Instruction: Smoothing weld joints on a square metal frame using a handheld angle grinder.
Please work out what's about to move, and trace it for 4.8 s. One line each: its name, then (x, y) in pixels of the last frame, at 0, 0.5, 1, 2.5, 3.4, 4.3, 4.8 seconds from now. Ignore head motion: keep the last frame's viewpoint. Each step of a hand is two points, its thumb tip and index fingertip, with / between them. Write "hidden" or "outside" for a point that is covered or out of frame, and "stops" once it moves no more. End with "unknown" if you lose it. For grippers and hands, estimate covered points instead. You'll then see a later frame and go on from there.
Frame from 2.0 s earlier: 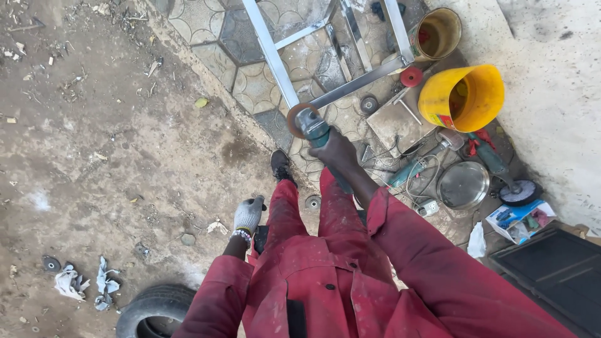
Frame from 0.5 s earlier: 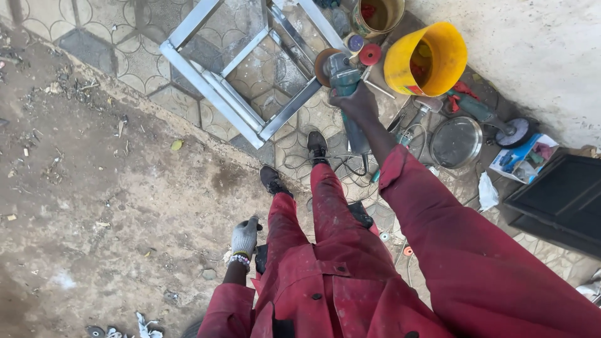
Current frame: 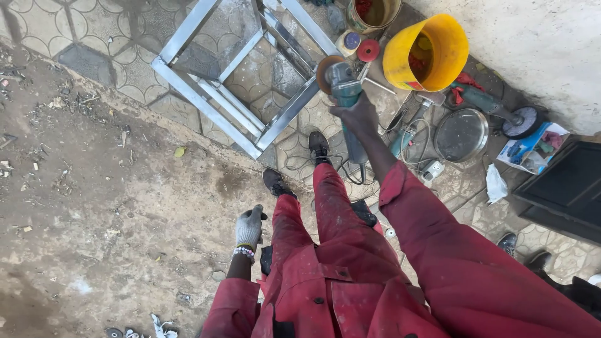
teal angle grinder with brown disc: (347, 94) (347, 88) (352, 83) (362, 60) (356, 57) outside outside
left hand: (260, 207)/(265, 218) (260, 208)/(263, 221) (262, 203)/(265, 217) (271, 165)/(274, 180) (285, 199)/(290, 210) (277, 199)/(289, 209) (279, 191)/(291, 201)
right hand: (327, 109)/(349, 96) (332, 105)/(352, 88) (334, 99)/(353, 86) (348, 82)/(363, 58) (348, 75)/(360, 58) (285, 12)/outside (279, 2)/outside

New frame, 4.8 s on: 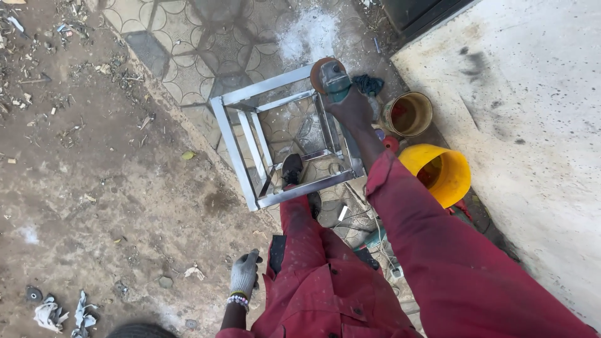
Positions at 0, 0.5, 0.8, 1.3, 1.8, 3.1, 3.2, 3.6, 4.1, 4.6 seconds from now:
teal angle grinder with brown disc: (338, 89) (335, 89) (327, 89) (317, 89) (321, 92) (348, 90) (346, 81) (358, 129) (341, 104) (373, 197)
left hand: (255, 249)/(261, 262) (251, 240)/(256, 254) (249, 241)/(254, 254) (245, 246)/(252, 259) (245, 242)/(251, 255) (240, 240)/(245, 253) (242, 241)/(247, 255) (240, 238)/(247, 251) (240, 239)/(245, 253) (247, 236)/(250, 247)
right hand: (324, 105)/(344, 93) (322, 106)/(338, 93) (314, 107)/(332, 93) (304, 106)/(322, 94) (305, 107)/(325, 96) (333, 109)/(353, 95) (332, 101)/(347, 84) (345, 146)/(356, 131) (330, 121)/(344, 105) (357, 211)/(378, 199)

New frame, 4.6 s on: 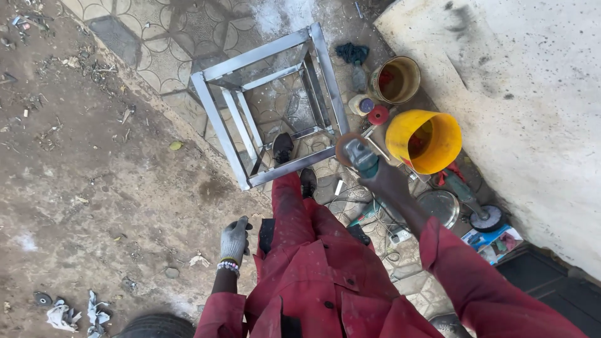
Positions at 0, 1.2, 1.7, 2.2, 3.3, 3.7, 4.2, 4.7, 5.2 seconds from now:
teal angle grinder with brown disc: (366, 164) (341, 170) (340, 172) (339, 172) (376, 176) (378, 177) (373, 168) (364, 163) (355, 157)
left hand: (246, 217)/(250, 228) (241, 240)/(243, 252) (240, 234)/(241, 245) (240, 231)/(240, 243) (242, 234)/(242, 246) (247, 228)/(246, 239) (249, 227)/(248, 239) stops
right hand: (351, 180)/(371, 166) (328, 184)/(344, 170) (327, 184)/(342, 174) (326, 182)/(341, 172) (353, 186)/(369, 177) (363, 187)/(371, 177) (363, 177)/(379, 172) (361, 176)/(374, 167) (358, 171)/(366, 159)

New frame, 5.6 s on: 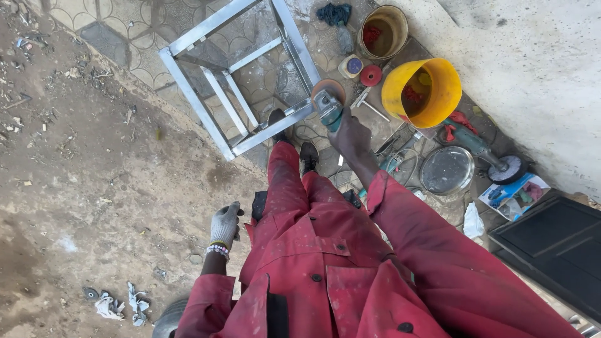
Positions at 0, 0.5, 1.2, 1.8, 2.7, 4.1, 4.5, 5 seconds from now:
teal angle grinder with brown disc: (331, 115) (319, 125) (321, 128) (315, 137) (321, 130) (249, 170) (241, 172) (248, 169)
left hand: (238, 202)/(242, 214) (239, 209)/(242, 220) (237, 209)/(242, 221) (240, 206)/(244, 218) (248, 211)/(253, 222) (245, 225)/(251, 235) stops
right hand: (333, 129)/(343, 116) (304, 140)/(321, 126) (306, 145)/(324, 130) (305, 154)/(319, 138) (311, 150)/(325, 132) (252, 186)/(260, 170) (245, 187)/(252, 170) (247, 185)/(257, 169)

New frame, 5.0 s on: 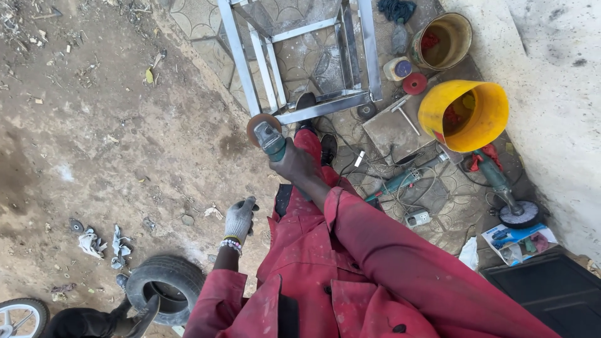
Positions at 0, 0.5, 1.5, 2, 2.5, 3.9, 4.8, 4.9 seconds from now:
teal angle grinder with brown disc: (273, 145) (320, 130) (387, 104) (386, 96) (389, 117) (410, 116) (428, 148) (428, 151)
left hand: (254, 198)/(257, 210) (261, 196)/(262, 207) (261, 184)/(264, 196) (261, 174)/(262, 188) (261, 171)/(263, 183) (298, 131)/(297, 131) (370, 94)/(373, 93) (371, 95)/(374, 96)
right hand: (268, 160)/(282, 147) (307, 144)/(326, 136) (367, 118)/(389, 109) (366, 114)/(387, 100) (368, 132)/(391, 120) (384, 126)/(405, 118) (403, 150)/(420, 151) (404, 153)/(420, 153)

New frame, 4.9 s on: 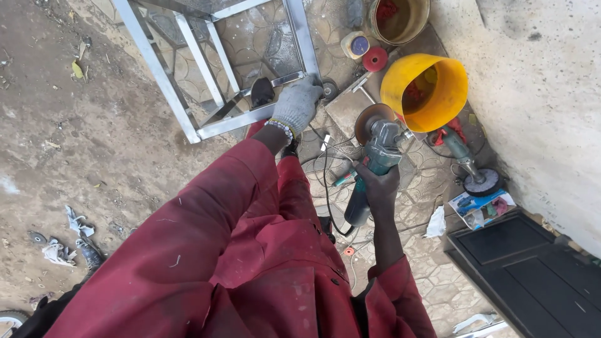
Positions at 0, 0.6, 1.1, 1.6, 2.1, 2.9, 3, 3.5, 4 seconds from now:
teal angle grinder with brown disc: (380, 158) (384, 161) (349, 155) (340, 145) (341, 142) (327, 135) (325, 133) (322, 127) (327, 137)
left hand: (320, 98)/(323, 98) (308, 98)/(318, 83) (263, 115)/(264, 109) (247, 142)/(254, 165) (226, 150)/(234, 170) (220, 152)/(224, 171) (218, 151)/(222, 170) (216, 152)/(220, 171) (209, 152)/(213, 173)
right hand: (357, 161)/(374, 159) (359, 167)/(376, 160) (327, 166)/(348, 159) (315, 162)/(334, 147) (319, 157)/(339, 144) (306, 148)/(328, 136) (306, 150)/(329, 135) (304, 143)/(329, 132) (307, 153)/(332, 140)

